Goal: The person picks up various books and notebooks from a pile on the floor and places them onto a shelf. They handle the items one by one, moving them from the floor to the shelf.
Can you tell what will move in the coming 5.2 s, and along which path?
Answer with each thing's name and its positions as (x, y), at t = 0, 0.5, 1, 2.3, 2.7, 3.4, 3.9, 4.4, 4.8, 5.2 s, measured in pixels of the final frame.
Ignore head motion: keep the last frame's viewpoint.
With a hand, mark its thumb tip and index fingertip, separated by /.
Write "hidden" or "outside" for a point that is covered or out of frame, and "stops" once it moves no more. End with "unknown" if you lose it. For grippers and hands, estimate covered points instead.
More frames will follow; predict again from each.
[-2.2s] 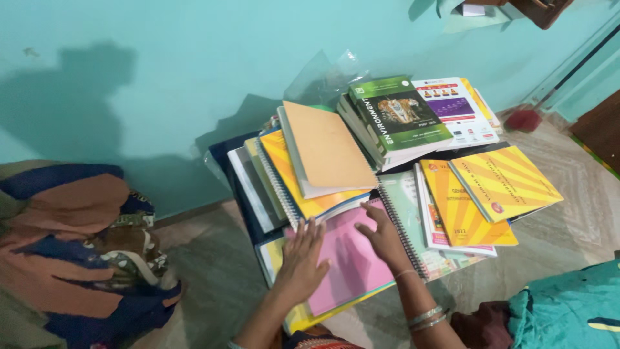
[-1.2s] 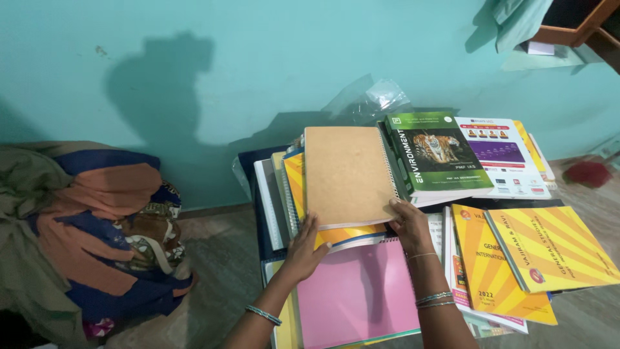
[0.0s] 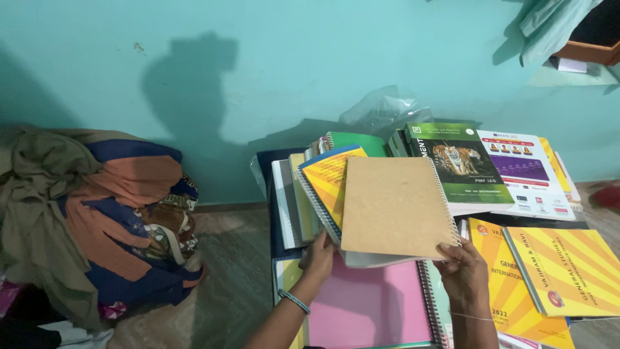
tan spiral notebook: (395, 207) (396, 219) (384, 259) outside outside hidden hidden hidden hidden hidden
left hand: (334, 240)/(329, 226) (319, 252)/(340, 264) (316, 248)/(348, 248) outside outside unknown
right hand: (446, 247)/(449, 235) (444, 262)/(450, 236) (439, 319)/(447, 279) outside/(140, 332) outside unknown

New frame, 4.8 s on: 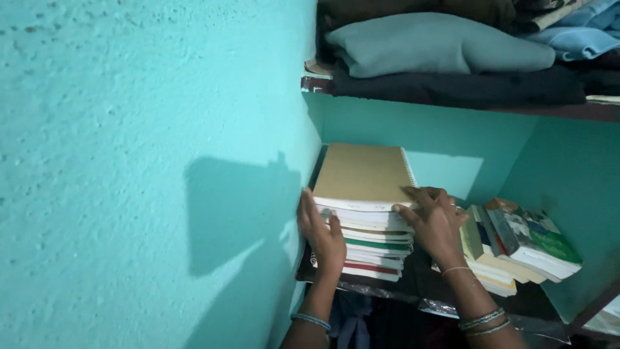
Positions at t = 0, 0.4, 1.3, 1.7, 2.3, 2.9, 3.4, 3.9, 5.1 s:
tan spiral notebook: (364, 174) (367, 174) (350, 164) stops
left hand: (333, 213)/(306, 188) (349, 222)/(328, 192) outside outside unknown
right hand: (397, 208)/(405, 188) (396, 214)/(406, 191) outside outside unknown

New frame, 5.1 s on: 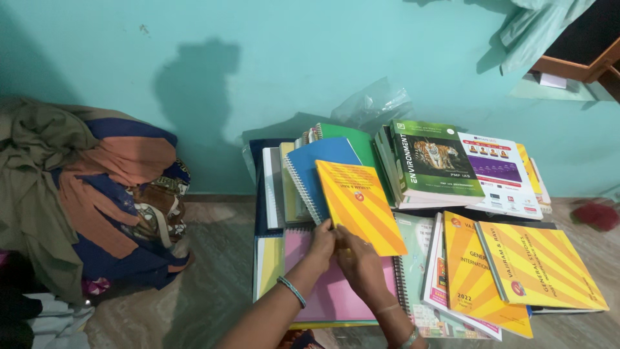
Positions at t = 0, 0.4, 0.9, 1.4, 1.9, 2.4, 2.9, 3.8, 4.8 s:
yellow sunburst booklet: (359, 207) (359, 227) (302, 233) (130, 273) outside hidden hidden hidden hidden
left hand: (341, 227)/(346, 221) (336, 245)/(336, 227) (255, 276)/(258, 247) outside outside unknown
right hand: (341, 250)/(343, 227) (402, 271)/(402, 265) (356, 276)/(350, 253) (228, 279)/(214, 253) (36, 336)/(30, 303) outside unknown

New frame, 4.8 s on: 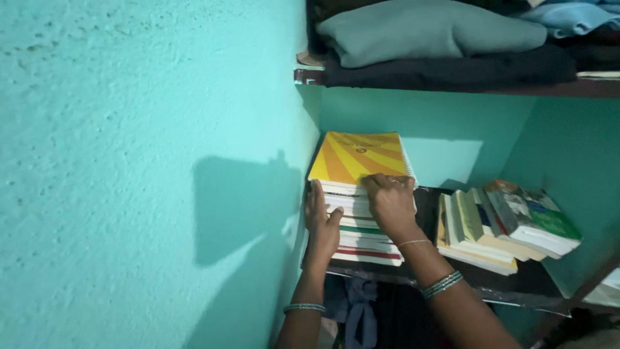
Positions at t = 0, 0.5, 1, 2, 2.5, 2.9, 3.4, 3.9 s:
left hand: (343, 210)/(317, 181) outside/(464, 337) outside unknown
right hand: (373, 191)/(365, 184) outside unknown

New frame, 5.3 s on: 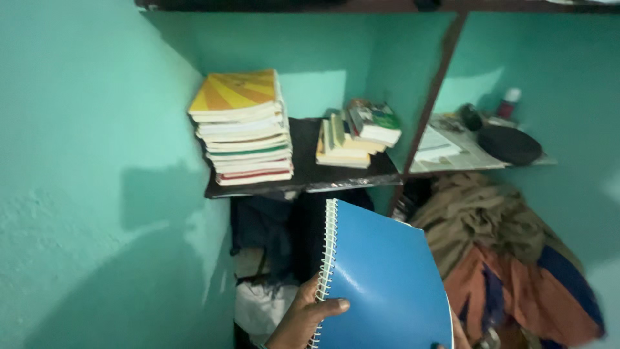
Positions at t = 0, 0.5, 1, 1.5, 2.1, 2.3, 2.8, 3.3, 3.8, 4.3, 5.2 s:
blue spiral notebook: (386, 286) (343, 197) (289, 107) (274, 114) (253, 86) (246, 85) (238, 90) (239, 93) (239, 93) hidden hidden
left hand: (344, 300)/(344, 271) (295, 208)/(301, 189) (239, 93)/(238, 80) (212, 93)/(221, 98) (199, 98)/(194, 92) (198, 99)/(188, 93) (220, 108)/(185, 91) (232, 114)/(191, 98) (361, 238)/(352, 202) outside outside
right hand: (426, 311)/(423, 294) (378, 223)/(380, 190) (315, 107)/(333, 72) (290, 92)/(293, 73) (274, 71)/(280, 62) (267, 72)/(274, 64) (265, 79)/(272, 71) (304, 133)/(304, 129) (386, 241)/(383, 230) outside outside

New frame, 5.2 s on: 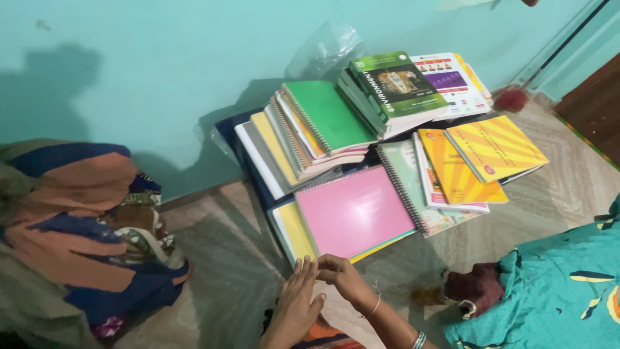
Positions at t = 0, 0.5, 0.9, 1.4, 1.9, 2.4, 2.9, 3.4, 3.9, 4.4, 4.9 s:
green Environment book with tiger cover: (397, 85) (397, 85) (397, 85) (397, 85) (397, 85) (400, 89) (397, 90) (392, 120) (388, 141) (368, 150) (298, 167)
left hand: (322, 295)/(311, 259) (382, 259)/(372, 226) (399, 246)/(389, 215) (394, 238)/(385, 207) (393, 209)/(382, 179) (387, 207)/(371, 183) (386, 206)/(371, 186) (384, 146)/(385, 151) (399, 145)/(389, 134) (376, 160)/(367, 143) (310, 218)/(291, 188)
right hand: (317, 274)/(312, 268) (379, 240)/(373, 237) (398, 221)/(391, 217) (394, 213)/(387, 209) (400, 139)/(402, 132) (398, 119)/(402, 111) (398, 118)/(400, 112) (407, 144)/(405, 128) (434, 159)/(446, 140) (444, 165)/(427, 162) (380, 184)/(360, 177)

